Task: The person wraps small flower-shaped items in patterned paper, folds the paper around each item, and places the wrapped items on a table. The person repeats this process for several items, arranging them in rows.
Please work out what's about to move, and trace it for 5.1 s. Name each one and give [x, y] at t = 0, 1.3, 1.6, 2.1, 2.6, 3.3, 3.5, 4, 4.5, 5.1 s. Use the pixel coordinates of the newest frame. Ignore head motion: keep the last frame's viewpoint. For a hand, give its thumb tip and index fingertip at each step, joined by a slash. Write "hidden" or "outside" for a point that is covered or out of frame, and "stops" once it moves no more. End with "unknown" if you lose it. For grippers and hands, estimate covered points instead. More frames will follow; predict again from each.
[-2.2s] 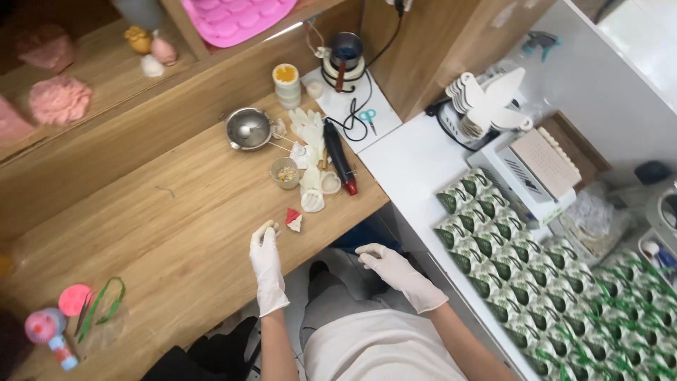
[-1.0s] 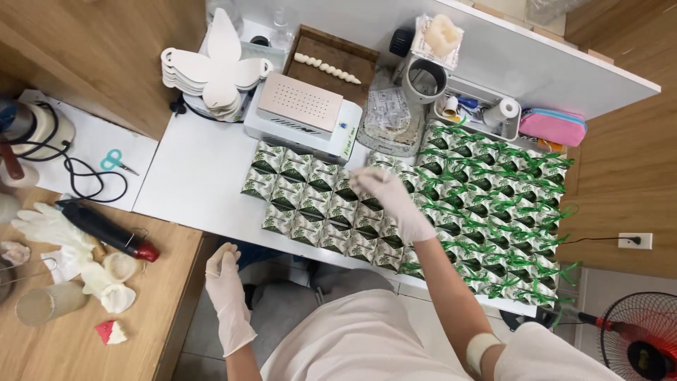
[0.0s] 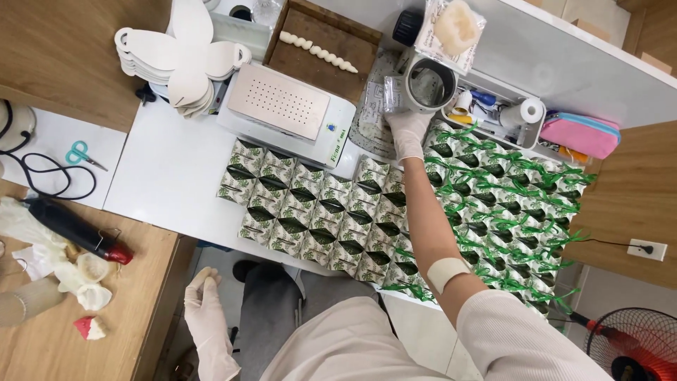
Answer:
small printed plastic bag: [392, 95] [221, 243] [151, 272] [93, 344] [128, 356] [144, 320] [124, 329] [120, 341] outside outside
left hand: [210, 280]/[211, 270] [201, 263]/[208, 252] [138, 320]/[143, 314] [85, 375]/outside outside/[125, 368] [96, 349]/[100, 334] [73, 362]/[77, 351] [71, 379]/[71, 371] outside outside
right hand: [387, 112]/[402, 111] [380, 124]/[392, 105] [367, 115]/[383, 86] [272, 205]/[273, 189] [126, 349]/[117, 334] [124, 332]/[127, 312] [120, 332]/[114, 303] [84, 375]/[65, 377] outside outside

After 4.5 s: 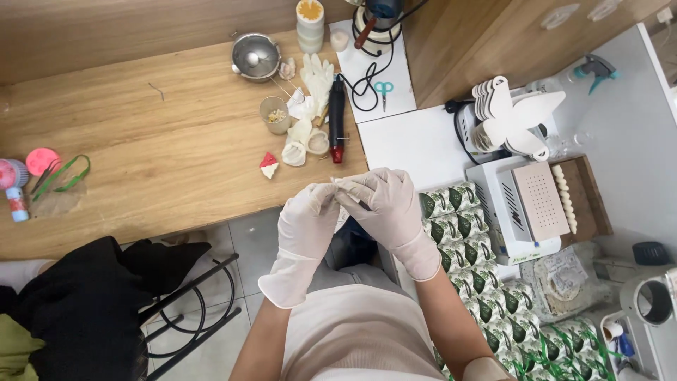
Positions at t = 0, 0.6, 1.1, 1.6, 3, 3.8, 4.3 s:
small printed plastic bag: [341, 206] [311, 194] [316, 187] [358, 215] [380, 201] [371, 194] [374, 193]
left hand: [335, 196]/[333, 188] [313, 193]/[309, 189] [323, 190]/[318, 168] [354, 200]/[357, 182] [383, 213]/[371, 201] [380, 209]/[367, 188] [371, 204]/[368, 190]
right hand: [342, 192]/[343, 182] [321, 182]/[326, 183] [333, 184]/[340, 183] [368, 192]/[373, 188] [403, 209]/[405, 210] [390, 214]/[394, 214] [387, 216]/[394, 214]

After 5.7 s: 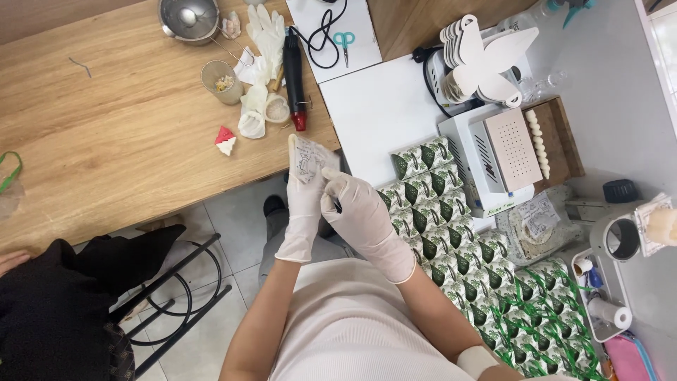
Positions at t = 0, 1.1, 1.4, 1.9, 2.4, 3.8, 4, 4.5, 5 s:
small printed plastic bag: [313, 160] [264, 172] [259, 167] [250, 143] [235, 159] [218, 178] [215, 177] [218, 183] [193, 194]
left hand: [323, 167]/[310, 149] [248, 160]/[230, 122] [279, 174]/[231, 138] [252, 150]/[232, 133] [240, 159]/[218, 139] [224, 186]/[209, 153] [208, 181]/[207, 151] [207, 175]/[202, 160] [183, 188]/[193, 168]
right hand: [325, 196]/[331, 194] [279, 162]/[287, 163] [265, 160]/[273, 158] [246, 168]/[250, 165] [245, 173]/[249, 171] [229, 169]/[237, 167] [230, 165]/[237, 164] [220, 175]/[226, 170] [200, 193]/[204, 183]

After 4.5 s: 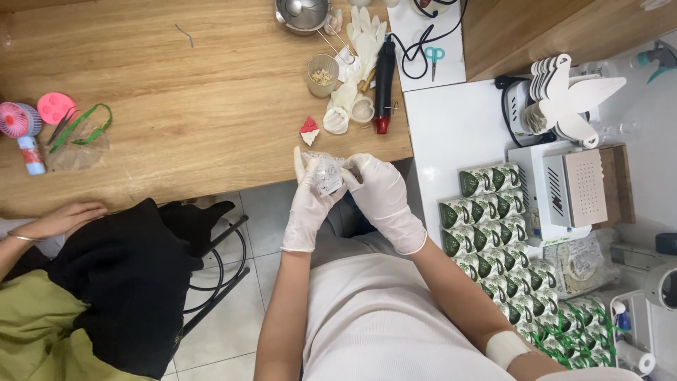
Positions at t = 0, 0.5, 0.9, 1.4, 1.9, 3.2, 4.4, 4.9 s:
small printed plastic bag: [326, 175] [297, 179] [270, 160] [275, 143] [258, 128] [340, 121] [453, 176] [468, 180]
white tree-shaped wax piece: [310, 137] [310, 137] [310, 137] [310, 137] [310, 137] [338, 168] [450, 210] [458, 203]
left hand: [311, 164]/[302, 147] [283, 170]/[289, 153] [255, 156]/[265, 141] [259, 130]/[271, 121] [233, 111]/[246, 106] [304, 94]/[334, 81] [439, 152]/[450, 136] [467, 162]/[469, 141]
right hand: [341, 170]/[348, 165] [318, 181]/[322, 172] [289, 176]/[293, 166] [291, 156]/[293, 152] [298, 157]/[300, 141] [329, 182]/[347, 151] [440, 220]/[470, 198] [452, 216]/[461, 201]

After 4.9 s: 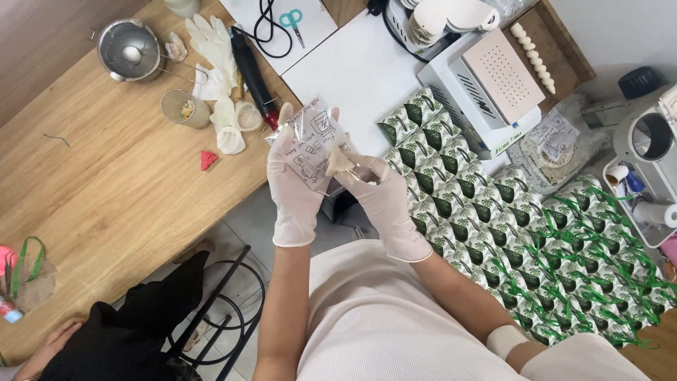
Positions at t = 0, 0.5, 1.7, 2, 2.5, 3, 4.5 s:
small printed plastic bag: [309, 144] [321, 142] [348, 174] [361, 150] [360, 157] [358, 171] [368, 148]
white tree-shaped wax piece: [337, 162] [320, 139] [342, 151] hidden hidden hidden hidden
left hand: [285, 130]/[289, 102] [298, 132]/[298, 111] [320, 141]/[343, 134] [325, 155]/[327, 129] [325, 144]/[310, 118] [324, 145]/[325, 123] [352, 160]/[357, 153]
right hand: [338, 179]/[342, 158] [339, 167]/[341, 150] [363, 174]/[363, 157] [386, 142]/[388, 137] [389, 134]/[391, 106] [390, 138]/[387, 132] [381, 151]/[380, 130]

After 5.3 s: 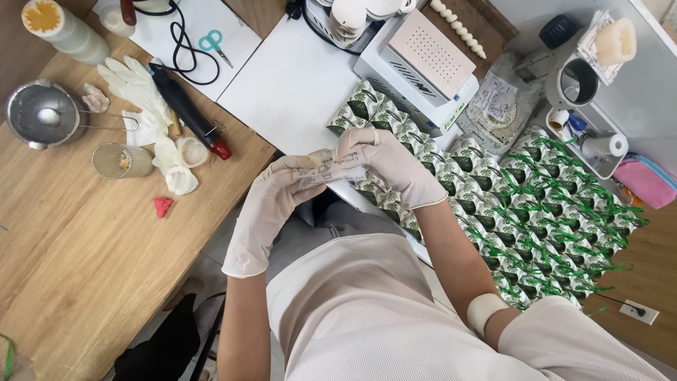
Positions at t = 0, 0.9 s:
small printed plastic bag: [330, 168] [337, 155]
left hand: [295, 167]/[310, 162] [310, 171]/[335, 173]
right hand: [344, 162]/[341, 162] [337, 161]/[329, 153]

